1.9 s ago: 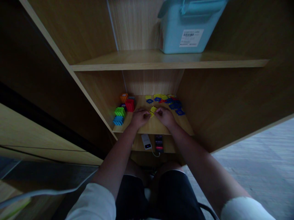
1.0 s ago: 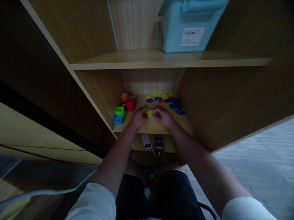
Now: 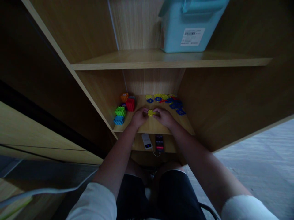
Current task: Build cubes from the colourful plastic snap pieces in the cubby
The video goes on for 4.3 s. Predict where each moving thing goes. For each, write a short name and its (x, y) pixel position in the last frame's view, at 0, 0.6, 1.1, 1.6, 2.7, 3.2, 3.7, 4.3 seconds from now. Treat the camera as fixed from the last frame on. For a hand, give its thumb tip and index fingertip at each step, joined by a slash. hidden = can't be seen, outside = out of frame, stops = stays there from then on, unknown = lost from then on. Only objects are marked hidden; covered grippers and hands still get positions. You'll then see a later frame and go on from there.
right hand: (154, 116)/(153, 113) (155, 116)/(154, 112) (155, 116)/(153, 112) (155, 117)/(153, 113) (153, 117)/(153, 115) (153, 116)/(152, 115) (153, 114)/(153, 113) (157, 106)/(156, 103)

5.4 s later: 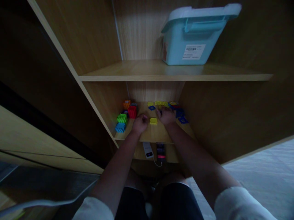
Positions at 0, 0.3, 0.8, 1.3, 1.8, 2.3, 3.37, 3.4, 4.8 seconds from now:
yellow snap piece: hidden hidden hidden hidden (162, 110) (154, 119) stops
left hand: (146, 120)/(148, 119) (146, 120)/(148, 119) (146, 120)/(148, 119) (146, 120)/(147, 118) (146, 120)/(147, 117) (151, 120)/(153, 117) (151, 121)/(153, 120) (151, 121)/(153, 120) (149, 120)/(151, 118)
right hand: (158, 111)/(161, 110) (157, 111)/(159, 111) (157, 113)/(159, 111) (161, 110)/(160, 107) (164, 112)/(164, 110) (157, 120)/(155, 121) stops

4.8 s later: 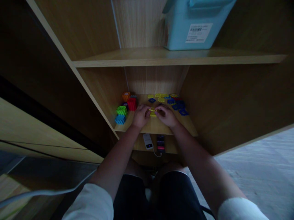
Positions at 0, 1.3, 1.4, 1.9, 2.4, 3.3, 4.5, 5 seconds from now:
left hand: (148, 112)/(150, 110) (148, 116)/(150, 112) (149, 116)/(150, 112) (148, 116)/(150, 112) (148, 116)/(150, 112) (148, 116)/(150, 112) (151, 118)/(151, 110) (150, 117)/(151, 110)

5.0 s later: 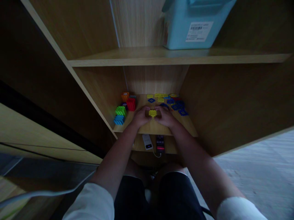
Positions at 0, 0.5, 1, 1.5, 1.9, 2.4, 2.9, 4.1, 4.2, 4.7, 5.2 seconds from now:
left hand: (150, 118)/(151, 110) (150, 117)/(150, 110) (150, 118)/(151, 110) (147, 116)/(149, 110) (147, 114)/(148, 109) stops
right hand: (156, 118)/(154, 109) (156, 117)/(155, 109) (156, 118)/(155, 109) (156, 118)/(154, 109) (160, 108)/(161, 106) (166, 106)/(170, 105) (166, 106)/(168, 105) (172, 108)/(173, 106) (172, 108)/(173, 106) (170, 108)/(172, 107) (170, 108)/(173, 104)

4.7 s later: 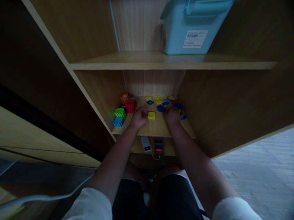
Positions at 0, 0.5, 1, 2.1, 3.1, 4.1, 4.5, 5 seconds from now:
right hand: (168, 110)/(170, 109) (169, 111)/(172, 106) (170, 112)/(171, 109) (153, 114)/(152, 112) (160, 111)/(158, 105) (154, 113)/(151, 111) stops

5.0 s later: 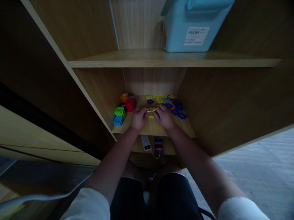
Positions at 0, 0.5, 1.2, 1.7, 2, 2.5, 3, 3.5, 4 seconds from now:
right hand: (153, 112)/(151, 111) (153, 112)/(151, 111) (154, 113)/(152, 111) (155, 115)/(155, 110) (155, 116)/(155, 111) (154, 116)/(155, 112) (154, 117)/(155, 112) (157, 112)/(156, 110) (159, 110)/(158, 108)

